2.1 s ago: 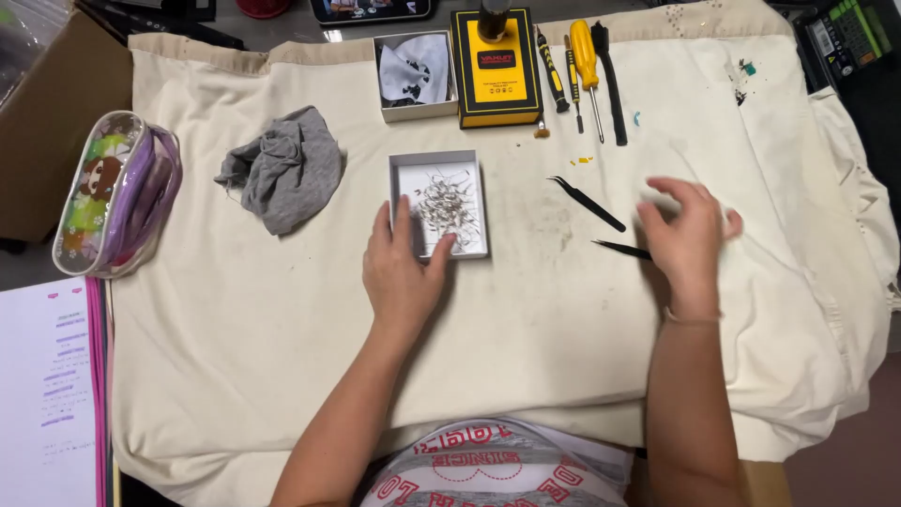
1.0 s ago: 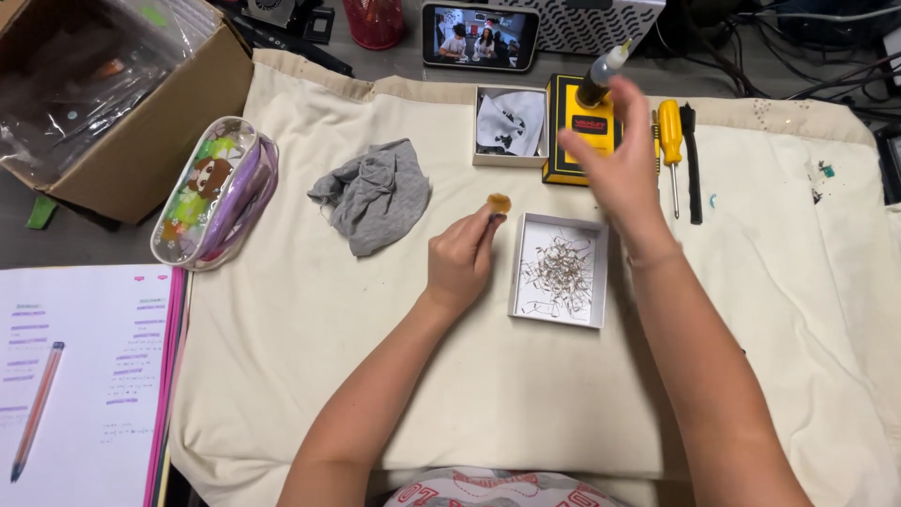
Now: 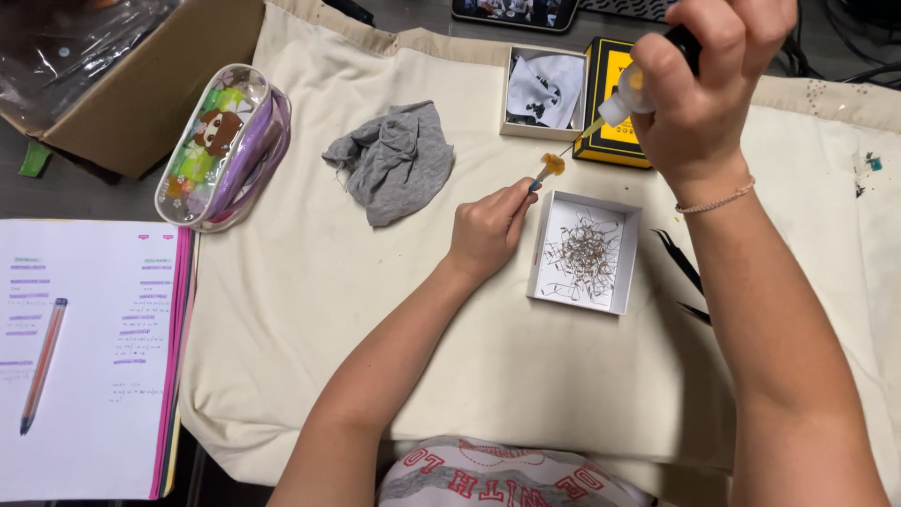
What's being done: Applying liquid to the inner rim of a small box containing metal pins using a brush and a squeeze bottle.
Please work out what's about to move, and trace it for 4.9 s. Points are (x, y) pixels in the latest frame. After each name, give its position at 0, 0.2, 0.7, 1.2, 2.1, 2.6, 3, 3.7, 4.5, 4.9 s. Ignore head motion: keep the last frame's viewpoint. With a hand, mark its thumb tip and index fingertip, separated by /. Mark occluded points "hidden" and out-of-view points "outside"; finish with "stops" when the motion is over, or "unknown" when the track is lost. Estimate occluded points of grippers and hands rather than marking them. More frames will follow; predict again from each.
white box of metal pins: (584, 252) (584, 252) (584, 252) (584, 252) (584, 252) (584, 252) (584, 252) (585, 262) (539, 227) (544, 224)
blue double-ended brush: (532, 189) (532, 189) (535, 193) (534, 192) (523, 195) (518, 182) (593, 240) (648, 316) (570, 282) (556, 271)
needle-tip squeeze bottle: (648, 76) (645, 83) (644, 84) (642, 84) (653, 80) (647, 95) stops
left hand: (529, 196)/(532, 185) (529, 195)/(533, 187) (530, 197)/(536, 189) (529, 198)/(535, 189) (527, 200)/(527, 171) (523, 196)/(512, 155) (587, 271)/(590, 219) (572, 314)/(553, 190) (483, 211)/(469, 177) (517, 255)/(528, 223)
right hand: (682, 50)/(651, 58) (672, 44)/(646, 66) (678, 47)/(650, 77) (678, 52)/(649, 75) (617, 96)/(655, 78) (633, 146)/(720, 104) (602, 225)/(597, 209) (644, 299)/(643, 287) (545, 274)/(557, 270) (528, 273)/(542, 254)

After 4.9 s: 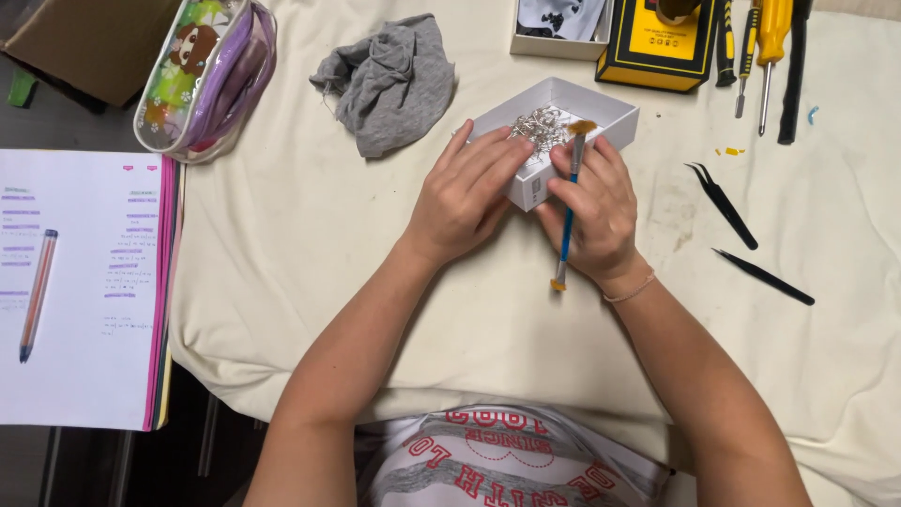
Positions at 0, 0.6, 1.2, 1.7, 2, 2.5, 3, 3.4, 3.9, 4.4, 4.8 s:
white box of metal pins: (549, 138) (557, 129) (561, 127) (559, 132) (560, 133) (560, 134) (574, 134) stops
blue double-ended brush: (569, 210) (646, 232) (628, 237) (611, 253) (656, 229) (608, 268) (670, 232) (683, 223) (606, 265) (617, 254) (595, 272)
left hand: (523, 187)/(533, 143) (516, 186)/(517, 164) (532, 190)/(524, 144) (523, 186)/(538, 156) (529, 191)/(536, 157) (529, 193)/(531, 154) (534, 192)/(531, 150) (539, 193)/(529, 152) stops
right hand: (532, 205)/(549, 182) (598, 201)/(581, 182) (584, 196)/(565, 185) (555, 201)/(557, 196) (597, 180)/(588, 179) (541, 218)/(532, 218) (615, 176)/(600, 178) (630, 169)/(616, 172) (546, 212)/(539, 211) (568, 201)/(555, 188) (543, 221)/(529, 207)

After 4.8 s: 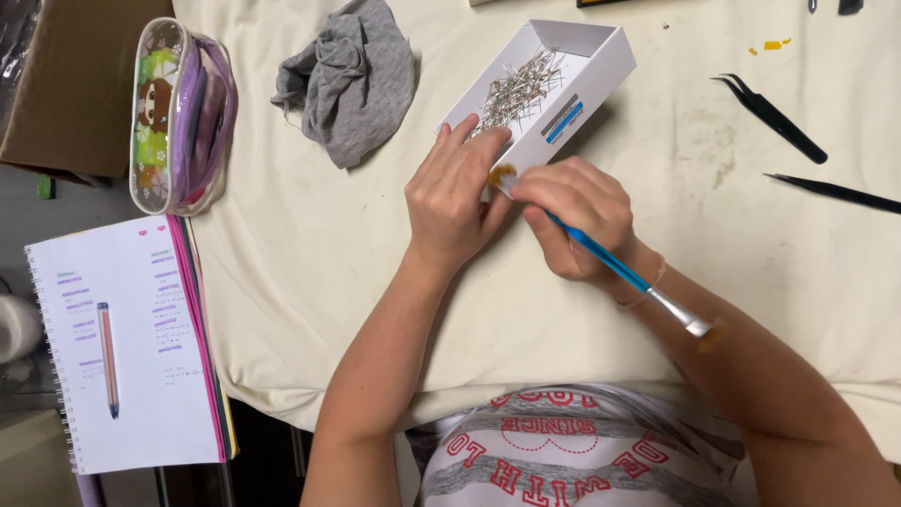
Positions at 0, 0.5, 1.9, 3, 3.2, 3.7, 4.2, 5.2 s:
blue double-ended brush: (600, 252) (623, 229) (669, 193) (651, 214) (656, 202) (685, 181) (642, 228) (723, 154)
right hand: (527, 207)/(511, 192) (555, 180)/(533, 162) (582, 147)/(564, 150) (566, 169)/(550, 172) (583, 144)/(560, 142) (593, 160)/(575, 171) (559, 182)/(545, 181) (638, 111)/(613, 122)

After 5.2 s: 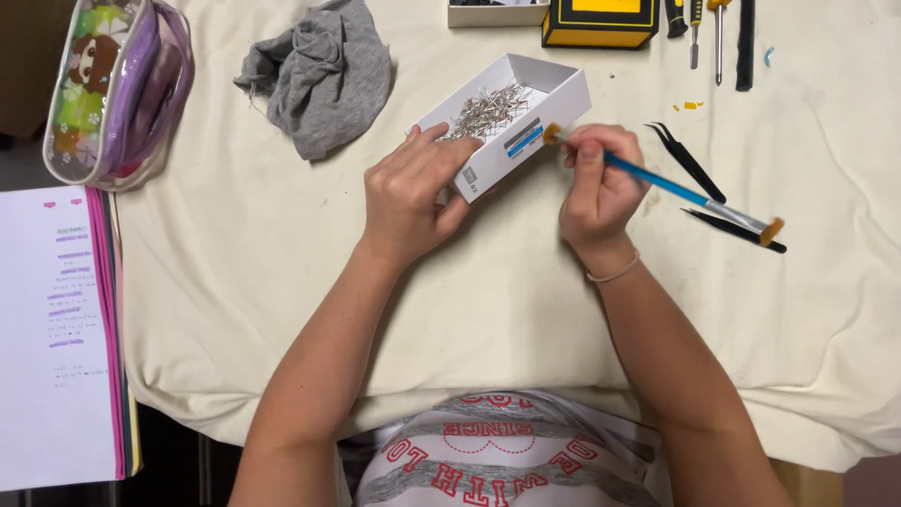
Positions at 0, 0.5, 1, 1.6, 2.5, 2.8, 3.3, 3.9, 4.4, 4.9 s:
blue double-ended brush: (660, 182) (667, 169) (651, 174) (609, 203) (653, 169) (665, 166) (684, 147) (697, 140) (669, 159) (637, 190)
left hand: (479, 177)/(478, 144) (484, 181)/(482, 153) (481, 182)/(481, 156) (484, 182)/(482, 153) (482, 184)/(482, 155) (446, 195)/(476, 154) (444, 197)/(474, 155) (443, 196)/(472, 154) (447, 191)/(468, 154) (480, 181)/(472, 151)
right hand: (595, 137)/(572, 144) (602, 123)/(579, 133) (583, 128)/(562, 133) (543, 151)/(529, 154) (582, 124)/(562, 126) (593, 122)/(574, 126) (610, 108)/(584, 112) (626, 106)/(596, 114) (604, 120)/(577, 128) (574, 145)/(559, 153)

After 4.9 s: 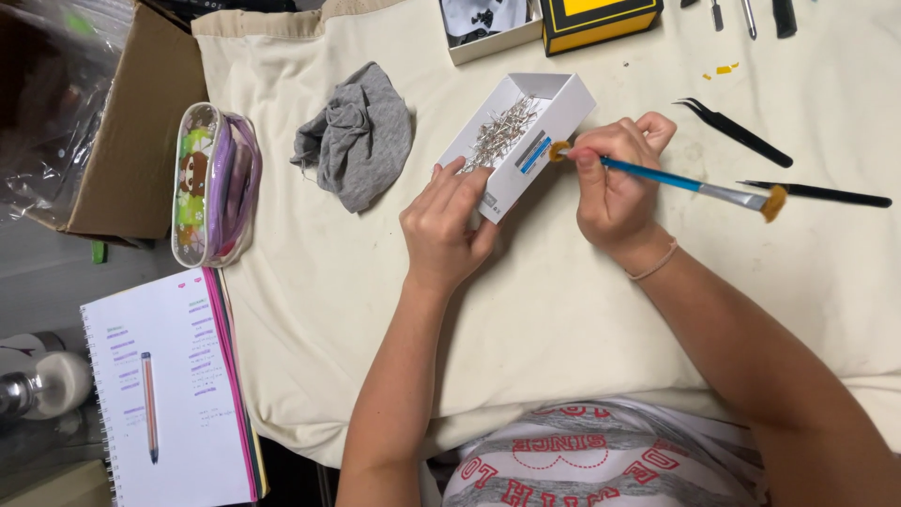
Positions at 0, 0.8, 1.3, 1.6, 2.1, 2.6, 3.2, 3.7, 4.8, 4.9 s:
blue double-ended brush: (662, 176) (601, 240) (605, 232) (598, 237) (653, 159) (688, 127) (667, 146) (613, 210) (611, 217) (618, 211)
right hand: (582, 147)/(573, 157) (517, 211)/(518, 213) (523, 204)/(518, 202) (519, 207)/(513, 203) (568, 133)/(555, 143) (614, 94)/(594, 106) (596, 110)/(571, 110) (534, 175)/(516, 171) (533, 183)/(518, 186) (536, 181)/(522, 187)

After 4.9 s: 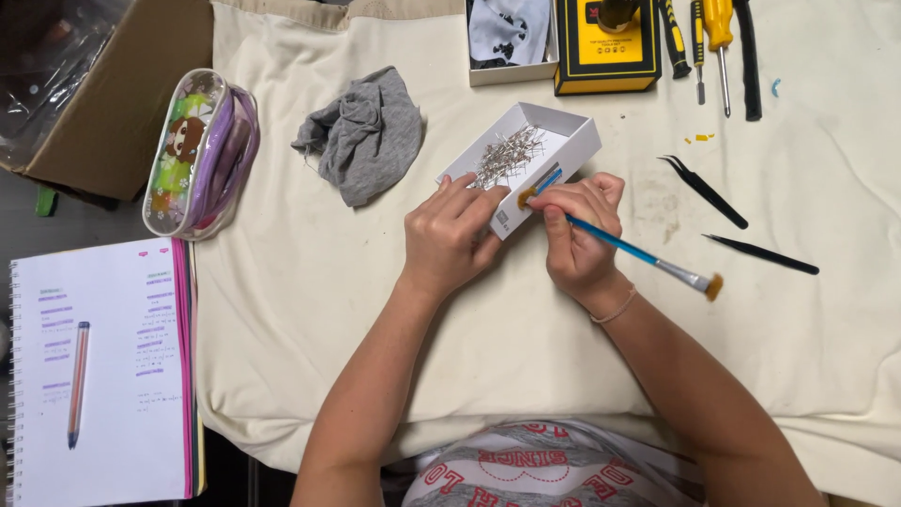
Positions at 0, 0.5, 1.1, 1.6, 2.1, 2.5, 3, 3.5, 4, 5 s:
blue double-ended brush: (618, 242) (642, 234) (583, 278) (601, 253) (624, 244) (623, 240) (686, 171) (638, 161) (622, 126) (674, 190)
left hand: (508, 218)/(507, 192) (500, 215)/(500, 189) (495, 213)/(500, 181) (509, 217)/(505, 190) (503, 216)/(505, 192) (504, 217)/(506, 192) (506, 220)/(507, 195) (500, 218)/(510, 189) (504, 215)/(512, 188) (485, 225)/(504, 194)
right hand: (549, 204)/(531, 208) (578, 195)/(559, 201) (520, 243)/(507, 241) (537, 214)/(521, 209) (551, 211)/(536, 217) (548, 208)/(530, 212) (611, 133)/(589, 136) (618, 149)/(598, 151) (640, 138)/(624, 124) (609, 150)/(586, 146)

